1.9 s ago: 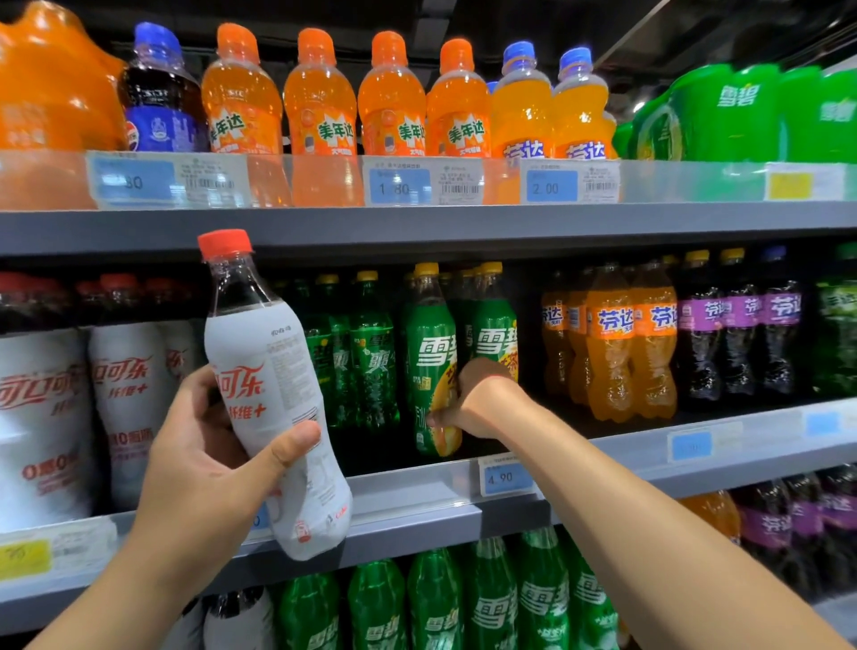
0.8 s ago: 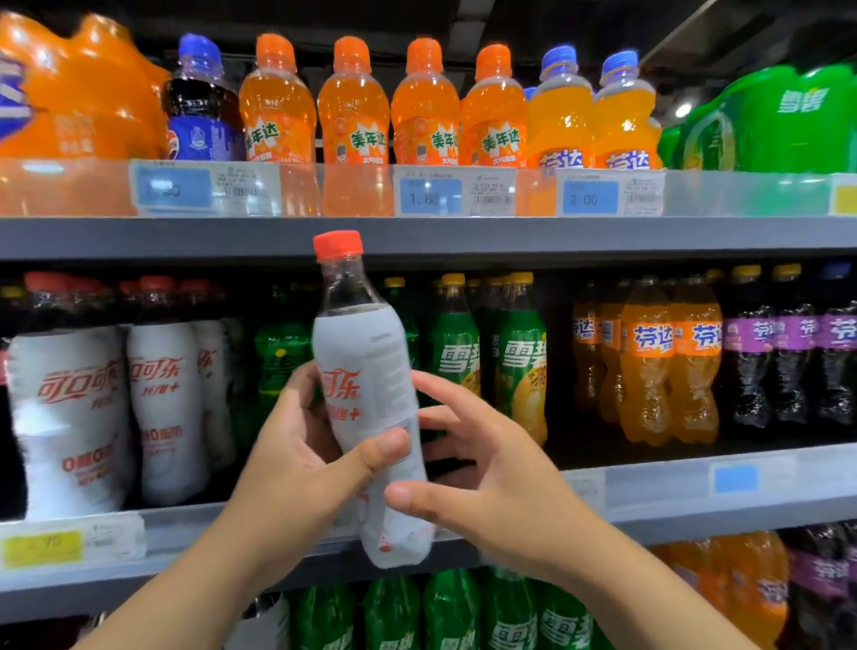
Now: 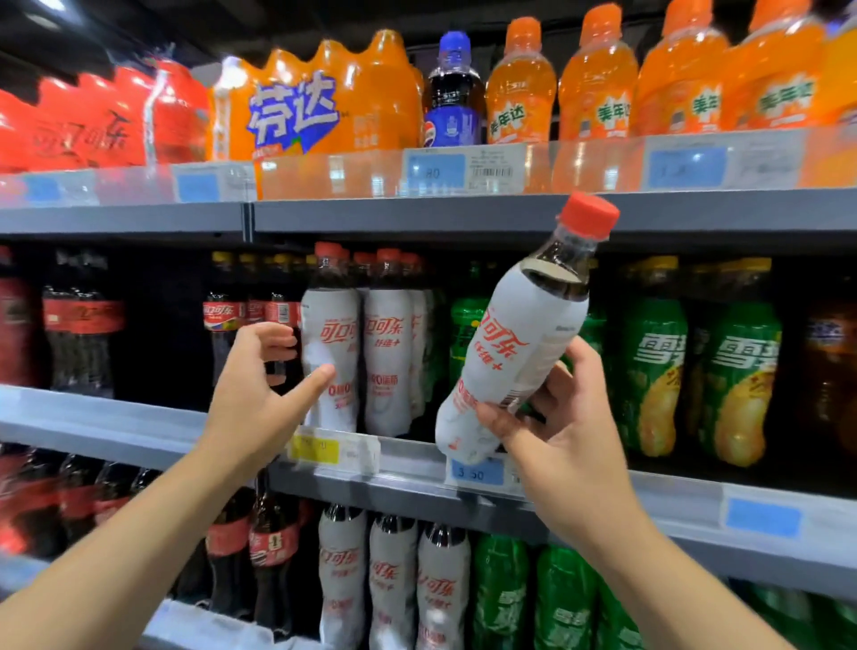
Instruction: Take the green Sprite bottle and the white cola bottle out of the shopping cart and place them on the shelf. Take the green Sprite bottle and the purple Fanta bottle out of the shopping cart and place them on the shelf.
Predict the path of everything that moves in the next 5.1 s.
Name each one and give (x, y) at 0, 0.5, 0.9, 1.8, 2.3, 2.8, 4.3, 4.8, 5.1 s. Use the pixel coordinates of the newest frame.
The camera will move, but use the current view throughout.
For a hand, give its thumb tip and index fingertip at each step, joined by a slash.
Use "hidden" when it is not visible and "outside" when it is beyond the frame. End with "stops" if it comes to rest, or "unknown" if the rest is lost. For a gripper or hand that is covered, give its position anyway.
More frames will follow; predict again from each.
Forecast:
white-label cola bottle with red cap: (518, 338) (432, 335) (389, 352) (373, 352) (366, 354) (366, 351) hidden hidden hidden
left hand: (338, 370)/(298, 336) (327, 385)/(310, 369) (314, 384)/(315, 340) (310, 400)/(309, 372) (306, 405)/(303, 352) (306, 412)/(289, 359) outside unknown
right hand: (475, 415)/(523, 334) (410, 390)/(439, 328) (382, 393)/(395, 339) (357, 398)/(387, 380) (361, 397)/(391, 369) (364, 400)/(380, 404) unknown

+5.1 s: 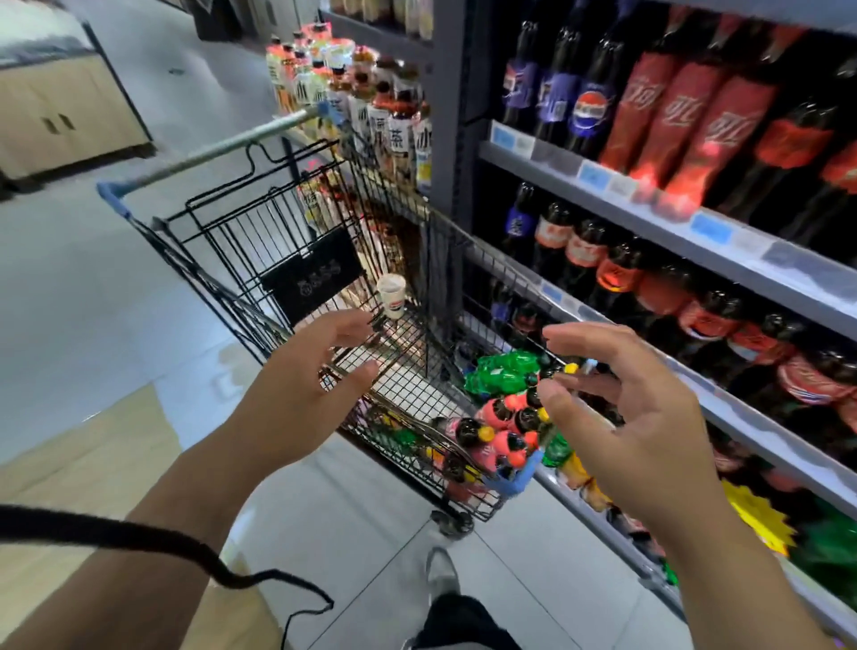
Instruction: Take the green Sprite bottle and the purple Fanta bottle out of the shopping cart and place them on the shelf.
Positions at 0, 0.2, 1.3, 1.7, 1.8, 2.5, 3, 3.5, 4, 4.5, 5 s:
purple Fanta bottle: hidden hidden (382, 402) (384, 418) (383, 416) (405, 353) (461, 366) (487, 372) (487, 372) (495, 378) (481, 377)
green Sprite tea bottle with yellow cap: (395, 434) (395, 434) (395, 434) (395, 434) (395, 434) (395, 434) (395, 434) (395, 434) (411, 443) (422, 393) (443, 361)
left hand: (372, 363)/(372, 316) (385, 336)/(386, 304) (378, 403)/(399, 402) (380, 422)/(401, 422) (381, 420)/(406, 420) (400, 360)/(422, 348) (459, 345)/(475, 340) (400, 426)/(425, 415) (397, 447)/(419, 440) (418, 410)/(434, 391) (450, 373)/(456, 364)
right hand: (549, 385)/(547, 343) (526, 349)/(521, 322) (474, 349)/(476, 336) (469, 366)/(472, 356) (468, 369)/(471, 361) (438, 382)/(455, 364) (442, 379)/(467, 365) (467, 369)/(491, 363) (467, 371)/(491, 362) (479, 365)/(501, 362) (462, 383)/(497, 367)

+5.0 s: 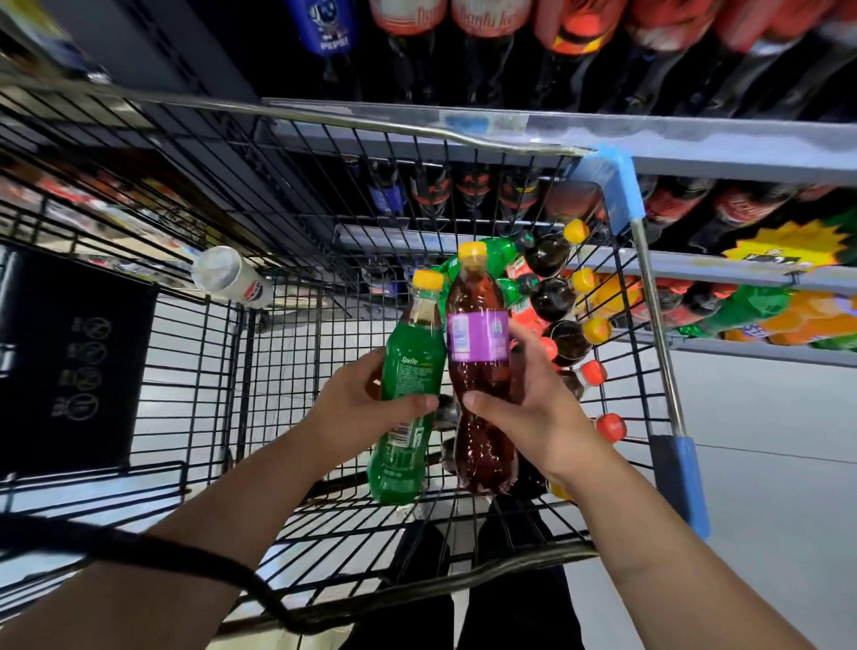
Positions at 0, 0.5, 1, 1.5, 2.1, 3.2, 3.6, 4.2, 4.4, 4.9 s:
purple Fanta bottle: (481, 365) (514, 357) hidden hidden hidden hidden hidden hidden hidden hidden
left hand: (436, 404)/(424, 367) (439, 374)/(386, 319) unknown
right hand: (463, 401)/(490, 327) (487, 393)/(537, 358) unknown

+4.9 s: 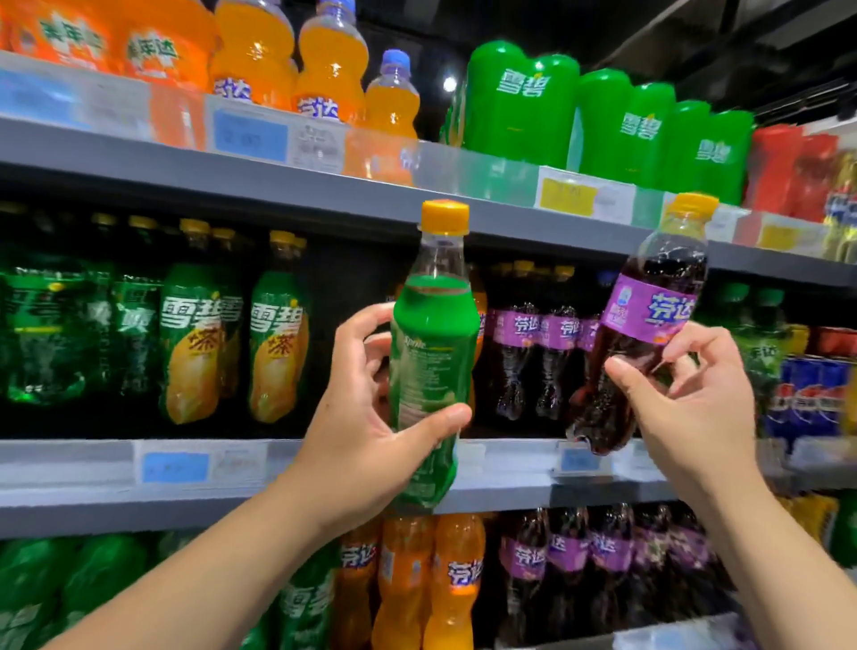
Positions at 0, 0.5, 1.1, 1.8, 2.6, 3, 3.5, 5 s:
purple Fanta bottle: (640, 326) (673, 347) (576, 348) (612, 351) (594, 344) stops
green Sprite tea bottle with yellow cap: (433, 362) (524, 359) (521, 389) (563, 421) (571, 421) (554, 427) (521, 447) (218, 323)
left hand: (466, 412)/(411, 313) (560, 397)/(500, 324) (542, 436)/(489, 351) (576, 472)/(537, 379) (584, 465)/(543, 373) (573, 460)/(526, 376) (526, 450)/(495, 388) (164, 344)/(194, 288)
right hand: (612, 363)/(668, 357) (635, 381)/(691, 379) (560, 381)/(592, 363) (599, 377)/(633, 367) (588, 381)/(612, 369) (625, 404)/(641, 399) (535, 509)/(522, 431) (199, 386)/(251, 317)

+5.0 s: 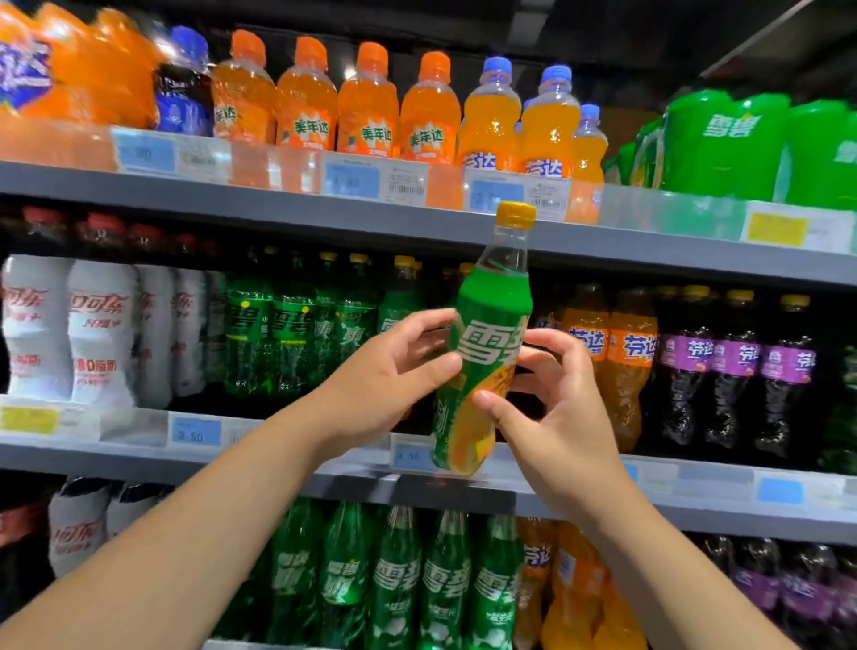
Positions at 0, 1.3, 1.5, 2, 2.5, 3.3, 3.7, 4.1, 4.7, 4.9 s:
green Sprite tea bottle with yellow cap: (483, 346) (461, 352) stops
left hand: (451, 362)/(456, 317) (372, 392)/(380, 379) (373, 390)/(379, 378) (372, 402)/(393, 377) (363, 401)/(391, 388) (366, 378)/(373, 349) (352, 386)/(370, 353) (384, 373)/(367, 335) (359, 381)/(344, 356) (272, 424)/(268, 376)
right hand: (476, 395)/(518, 343) (463, 381)/(478, 359) (460, 380)/(479, 366) (463, 404)/(476, 380) (462, 399)/(476, 382) (433, 387)/(448, 360) (438, 385)/(449, 370) (447, 381)/(449, 373) (445, 388)/(446, 365) (385, 419)/(386, 379)

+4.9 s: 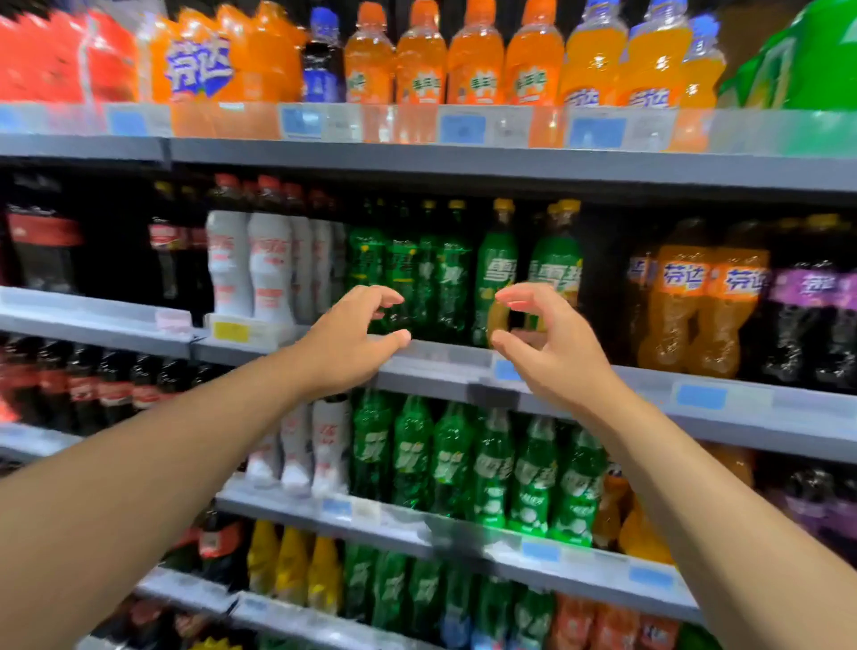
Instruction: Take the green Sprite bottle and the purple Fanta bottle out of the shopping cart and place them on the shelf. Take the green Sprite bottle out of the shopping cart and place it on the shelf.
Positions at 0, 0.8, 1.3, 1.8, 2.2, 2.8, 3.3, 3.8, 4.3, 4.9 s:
left hand: (406, 331)/(400, 298) outside outside outside outside outside outside outside outside outside
right hand: (496, 328)/(497, 296) outside outside outside outside outside outside outside outside outside

